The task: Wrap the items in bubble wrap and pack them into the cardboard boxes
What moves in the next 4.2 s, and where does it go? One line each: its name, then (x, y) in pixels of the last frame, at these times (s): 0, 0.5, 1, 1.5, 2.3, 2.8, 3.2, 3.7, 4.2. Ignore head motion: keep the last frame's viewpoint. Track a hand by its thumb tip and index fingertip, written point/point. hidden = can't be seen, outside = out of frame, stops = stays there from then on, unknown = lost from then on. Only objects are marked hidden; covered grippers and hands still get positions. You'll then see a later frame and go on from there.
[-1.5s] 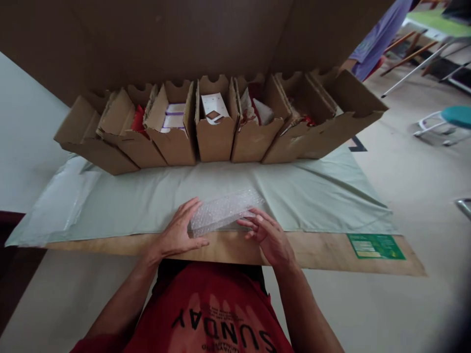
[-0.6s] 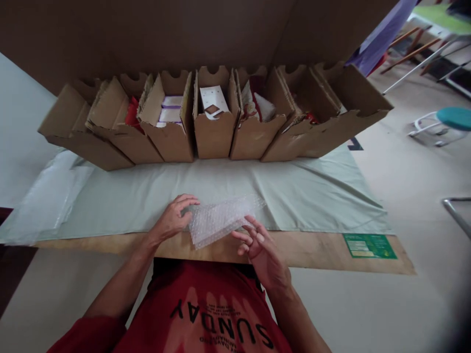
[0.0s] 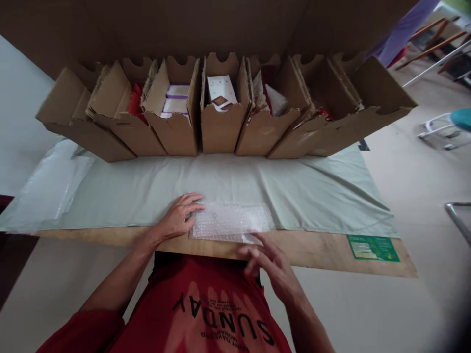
clear bubble wrap sheet: (230, 222) (229, 220) (217, 209) (204, 213) (201, 215) (205, 223) (205, 223) (205, 223) (203, 218)
cardboard box of white and purple cartons: (174, 112) (174, 112) (174, 112) (174, 112) (176, 132) (260, 163) (268, 162) (276, 155) (279, 150)
left hand: (190, 216)/(204, 210) (190, 230)/(207, 201) (192, 199)/(191, 180) (201, 212)/(203, 195) (195, 219)/(194, 200) (188, 211)/(190, 197) (221, 186)/(215, 160) (241, 184)/(229, 153) (192, 197)/(192, 179)
right hand: (255, 247)/(248, 230) (242, 232)/(233, 209) (235, 220)/(228, 210) (215, 211)/(208, 204) (196, 145)/(194, 148) (335, 142)/(332, 134) (302, 185)/(303, 172) (306, 169)/(306, 158) (282, 203)/(281, 194)

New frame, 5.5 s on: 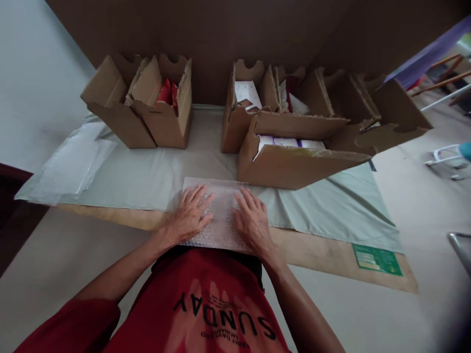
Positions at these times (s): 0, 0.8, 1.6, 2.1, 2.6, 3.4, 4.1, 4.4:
clear bubble wrap sheet: (217, 215) (213, 214) (216, 210) (215, 209) (219, 217) (302, 138) (301, 144) (297, 143)
left hand: (209, 212)/(214, 196) (186, 236)/(199, 230) (189, 205)/(186, 209) (186, 203)/(184, 191) (194, 203)/(195, 197) (275, 122)/(275, 130) (271, 141)/(275, 144) (277, 141)/(276, 146)
right hand: (233, 207)/(229, 193) (242, 246)/(235, 241) (246, 213)/(247, 211) (245, 205)/(251, 195) (263, 210)/(265, 214) (339, 127)/(345, 132) (346, 136)/(342, 135) (339, 129)/(329, 136)

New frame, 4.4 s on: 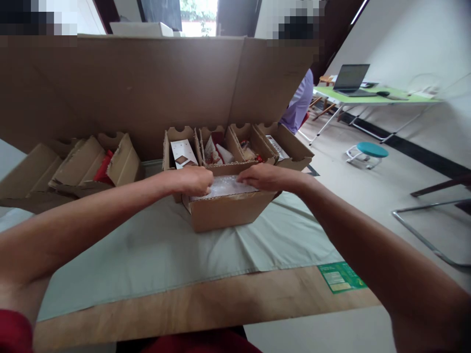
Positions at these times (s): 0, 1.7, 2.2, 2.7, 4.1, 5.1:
clear bubble wrap sheet: (227, 185) (170, 221) (179, 244) (120, 222) (146, 156) (146, 156)
cardboard box of white and purple cartons: (230, 200) (170, 227) (186, 247) (119, 229) (146, 168) (146, 168)
left hand: (206, 190)/(207, 194) (82, 258)/(109, 226) (112, 301)/(127, 270) (132, 307)/(107, 274) (173, 222)/(162, 201) (141, 259)/(144, 244)
right hand: (249, 171)/(244, 177) (208, 251)/(218, 240) (223, 265)/(229, 252) (161, 207)/(161, 182) (177, 224)/(172, 216) (124, 187)/(123, 169)

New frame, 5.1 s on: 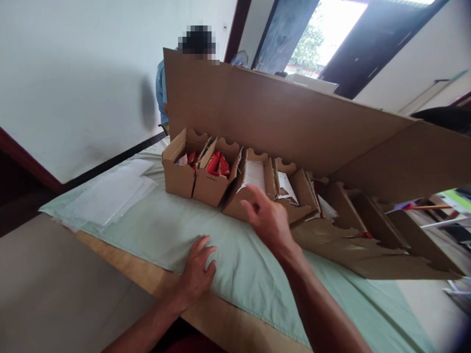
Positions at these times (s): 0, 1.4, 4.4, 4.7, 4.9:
cardboard box of red snack packets: (217, 173) (267, 286) (324, 256) stops
left hand: (209, 261)/(216, 250) (218, 293)/(213, 274) (128, 221)/(132, 217) (139, 219)/(135, 210) (136, 217)/(136, 213)
right hand: (245, 199)/(246, 183) outside/(298, 322) unknown

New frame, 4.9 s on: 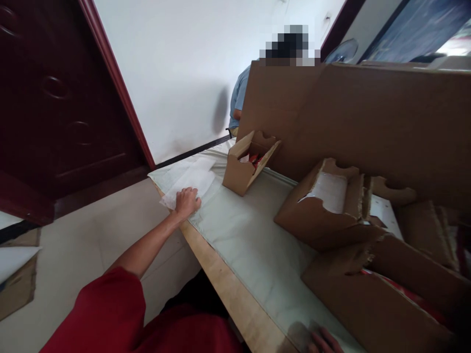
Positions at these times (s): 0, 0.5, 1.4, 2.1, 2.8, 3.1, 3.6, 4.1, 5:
clear bubble wrap sheet: (193, 185) (224, 193) (257, 318) (311, 342) (282, 329) (263, 318) (265, 313) (276, 323) (272, 309)
left hand: (198, 198)/(199, 196) (207, 211)/(215, 208) (252, 272)/(254, 271) (259, 289)/(256, 291) (237, 282)/(253, 284) (247, 305)/(261, 286) (208, 316)/(236, 309) (230, 296)/(230, 300) (232, 274)/(237, 257)

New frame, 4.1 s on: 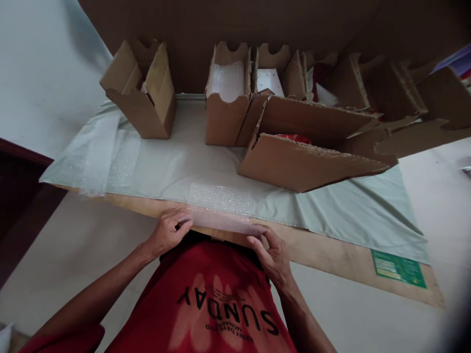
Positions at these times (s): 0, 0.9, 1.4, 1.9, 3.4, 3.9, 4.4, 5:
clear bubble wrap sheet: (221, 211) (221, 206) (221, 207) (225, 207) (217, 193) (218, 194) (216, 197) (230, 209)
left hand: (190, 220)/(193, 222) (191, 205)/(188, 191) (189, 203)/(189, 206) (201, 191)/(214, 180) (201, 196)/(200, 180) (202, 195)/(203, 179) (203, 195)/(198, 176) (216, 207)/(218, 210)
right hand: (249, 235)/(248, 230) (251, 211)/(257, 199) (248, 202)/(247, 203) unknown

